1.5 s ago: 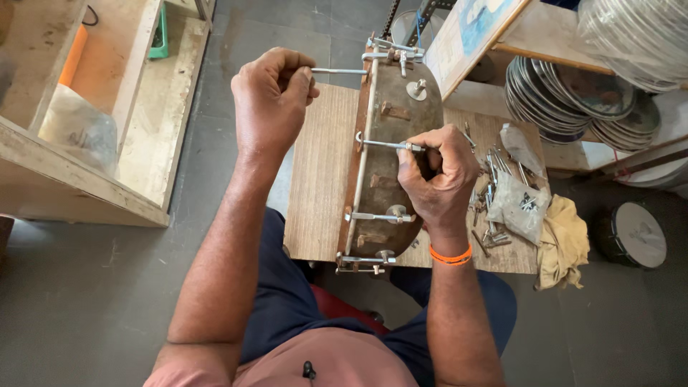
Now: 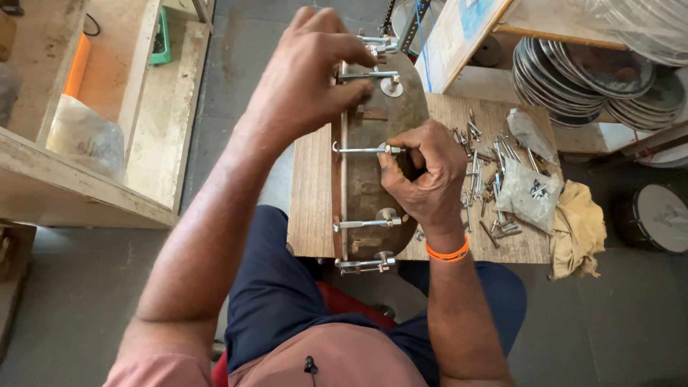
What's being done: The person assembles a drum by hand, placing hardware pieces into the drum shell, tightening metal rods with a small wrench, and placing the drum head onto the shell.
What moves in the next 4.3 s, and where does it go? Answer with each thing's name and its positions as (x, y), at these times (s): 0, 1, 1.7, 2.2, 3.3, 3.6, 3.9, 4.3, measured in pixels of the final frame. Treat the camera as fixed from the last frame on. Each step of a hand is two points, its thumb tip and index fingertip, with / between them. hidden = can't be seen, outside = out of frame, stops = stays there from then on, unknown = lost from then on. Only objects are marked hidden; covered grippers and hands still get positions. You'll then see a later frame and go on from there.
brass bowl-shaped drum: (376, 161) (380, 163) (369, 152) (365, 155) (366, 154) (361, 156) (356, 160) (354, 155)
hooked metal tension rod: (365, 75) (373, 77) (351, 85) (345, 86) (349, 90) (342, 95) (329, 91) (329, 89)
small metal nut: (394, 149) (399, 149) (386, 154) (380, 156) (379, 161) (372, 166) (359, 162) (359, 163)
left hand: (366, 83)/(365, 65) (360, 76)/(356, 72) (293, 60)/(303, 53) (311, 89)/(312, 83) (319, 74)/(308, 89) (323, 93)/(307, 95) (326, 97)/(295, 92) (325, 95)/(295, 91)
right hand: (383, 153)/(399, 142) (387, 153)/(403, 144) (375, 155)/(386, 151) (369, 157)/(381, 152) (369, 163)/(379, 157) (361, 169)/(372, 160) (415, 147)/(413, 132) (464, 129)/(460, 125)

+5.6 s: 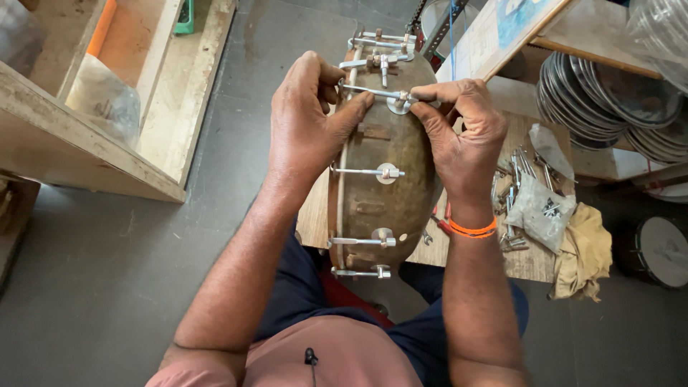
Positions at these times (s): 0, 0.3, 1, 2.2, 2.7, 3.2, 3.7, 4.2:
brass bowl-shaped drum: (385, 157) (384, 159) (388, 162) (386, 162) (381, 165) (366, 170) (369, 187) (369, 194)
hooked metal tension rod: (372, 91) (373, 93) (376, 96) (382, 102) (381, 105) (363, 102) (379, 108) (379, 118)
small metal nut: (413, 98) (414, 99) (416, 106) (419, 114) (417, 116) (420, 116) (423, 116) hidden
small metal nut: (394, 173) (395, 176) (395, 181) (396, 188) (396, 191) (383, 191) (387, 186) (383, 199)
left hand: (368, 99)/(334, 90) (370, 99)/(336, 90) (370, 103)/(341, 93) (377, 109)/(348, 94) (376, 112)/(350, 95) (358, 114)/(330, 88) (349, 109)/(340, 87) (341, 96)/(348, 101)
right hand: (410, 103)/(420, 95) (410, 104)/(423, 97) (413, 116)/(421, 100) (413, 114)/(426, 106) (418, 113)/(431, 111) (413, 124)/(420, 119) (421, 126)/(431, 120) (417, 134)/(423, 128)

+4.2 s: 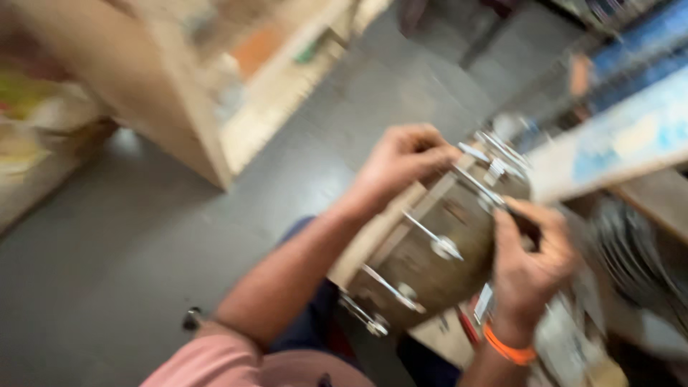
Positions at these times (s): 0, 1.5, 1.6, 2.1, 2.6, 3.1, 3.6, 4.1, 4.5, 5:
brass bowl-shaped drum: (441, 242) (429, 230) (428, 229) (441, 239) (449, 246) (444, 250) (437, 234) (437, 229) stops
hooked metal tension rod: (475, 183) (471, 180) (467, 182) (483, 187) (492, 194) (490, 194) (478, 184) stops
small metal nut: hidden hidden (495, 204) (507, 210) (520, 216) (513, 212) (504, 208) stops
small metal nut: (451, 252) (448, 247) (443, 251) (460, 252) (467, 258) (465, 260) (452, 252) stops
left hand: (454, 153)/(454, 159) (451, 174)/(453, 160) (446, 172)/(454, 154) (465, 177)/(477, 149) (474, 186)/(477, 165) (474, 182)/(476, 170) (461, 173)/(458, 158) (458, 170)/(455, 159) stops
right hand: (505, 210)/(514, 207) (496, 212)/(507, 203) (490, 211)/(506, 201) (508, 216)/(514, 203) (518, 226)/(524, 225) (510, 225)/(516, 221) (492, 207)/(509, 209) (501, 206)/(512, 208) (504, 207)/(512, 203) (505, 207)/(518, 199)

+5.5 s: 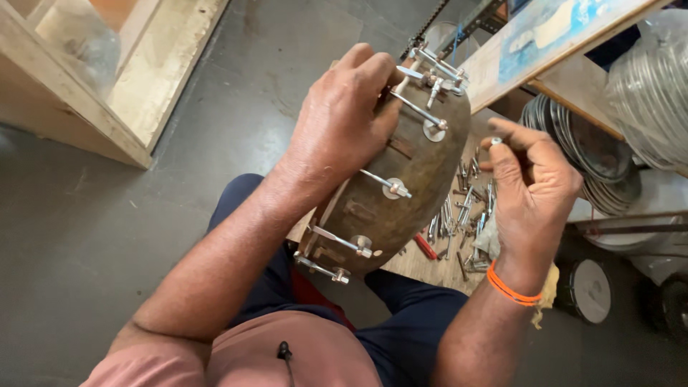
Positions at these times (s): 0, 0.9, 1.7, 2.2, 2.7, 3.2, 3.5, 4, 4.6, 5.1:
small metal nut: (496, 141) (450, 129) (438, 127) (435, 127) (439, 132) stops
left hand: (392, 96)/(386, 85) (378, 107)/(403, 93) (376, 111)/(399, 97) (378, 108)/(398, 97) (378, 111)/(400, 98) (380, 110)/(403, 95) stops
right hand: (496, 143)/(498, 129) (452, 134)/(460, 128) (438, 131)/(443, 126) (434, 126)/(443, 131) (430, 134)/(447, 127) (437, 128)/(448, 139) (442, 127)/(448, 129) (432, 133)/(450, 135) (435, 135)/(456, 123) (435, 126)/(449, 123)

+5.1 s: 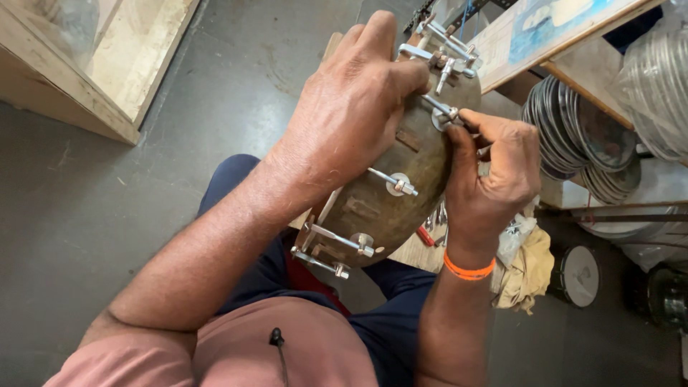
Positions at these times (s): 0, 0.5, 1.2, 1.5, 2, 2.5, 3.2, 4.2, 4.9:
brass bowl-shaped drum: (385, 161) (385, 160) (391, 156) (384, 157) (379, 162) (371, 171) (389, 162) (432, 134) (422, 153)
hooked metal tension rod: (432, 102) (424, 94) (433, 83) (435, 86) (427, 91) (418, 98) hidden (430, 83) (454, 107)
small metal nut: (458, 119) (456, 116) (468, 110) (467, 116) (458, 118) (449, 130) hidden (450, 113) (484, 133)
small metal nut: (407, 188) (408, 185) (410, 179) (408, 180) (403, 182) (393, 186) (391, 173) (399, 182) (428, 201)
small steel wrench: hidden hidden hidden hidden hidden hidden (402, 230) hidden (514, 212)
left hand: (395, 95)/(418, 83) (391, 87)/(418, 32) (417, 131)/(400, 34) (392, 138)/(409, 40) (381, 134)/(402, 43) (366, 140)/(391, 51) (376, 119)/(391, 77) (395, 144)/(398, 67) (395, 153)/(423, 60)
right hand: (452, 115)/(468, 112) (448, 111)/(466, 105) (461, 115)/(478, 108) (462, 116)/(477, 121) (448, 117)/(468, 118) (443, 139)/(461, 130) (478, 160)/(484, 161) (395, 234)/(399, 230) (534, 215)/(536, 209)

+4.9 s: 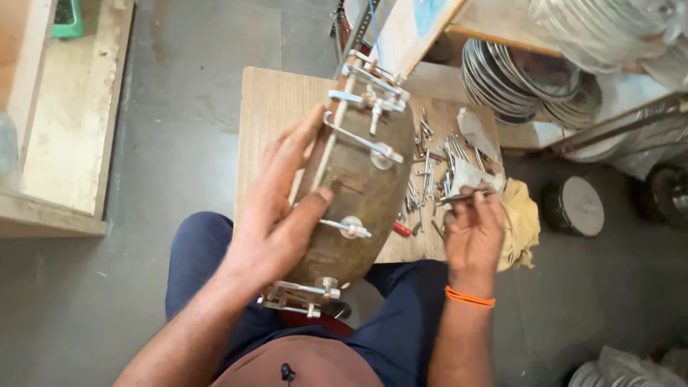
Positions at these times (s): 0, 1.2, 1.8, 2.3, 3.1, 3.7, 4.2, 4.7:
brass bowl-shaped drum: (342, 188) (326, 180) (322, 182) (320, 182) (326, 186) (328, 182) (327, 184) (326, 175)
hooked metal tension rod: (357, 139) (347, 150) (341, 151) (345, 155) (354, 168) (358, 159) (348, 151) (350, 148)
small metal nut: (391, 155) (383, 168) (373, 168) (380, 173) (387, 188) (400, 179) (380, 168) (390, 164)
small metal nut: (360, 231) (345, 239) (342, 242) (341, 243) (341, 253) (347, 246) (348, 240) (350, 239)
small steel wrench: (464, 197) (412, 209) (436, 171) (413, 206) (443, 214) (430, 163) (437, 195) (424, 156)
left hand: (318, 194)/(313, 105) (313, 208)/(310, 120) (304, 207)/(300, 122) (311, 207)/(309, 122) (317, 219)/(323, 135) (317, 214)/(322, 131) (315, 204)/(312, 125) (314, 211)/(311, 124)
right hand: (482, 195)/(482, 189) (387, 218)/(393, 227) (495, 154)/(491, 162) (402, 207)/(400, 221) (461, 216)/(472, 209) (459, 135)/(461, 137) (464, 184)/(467, 190) (453, 131)/(454, 137)

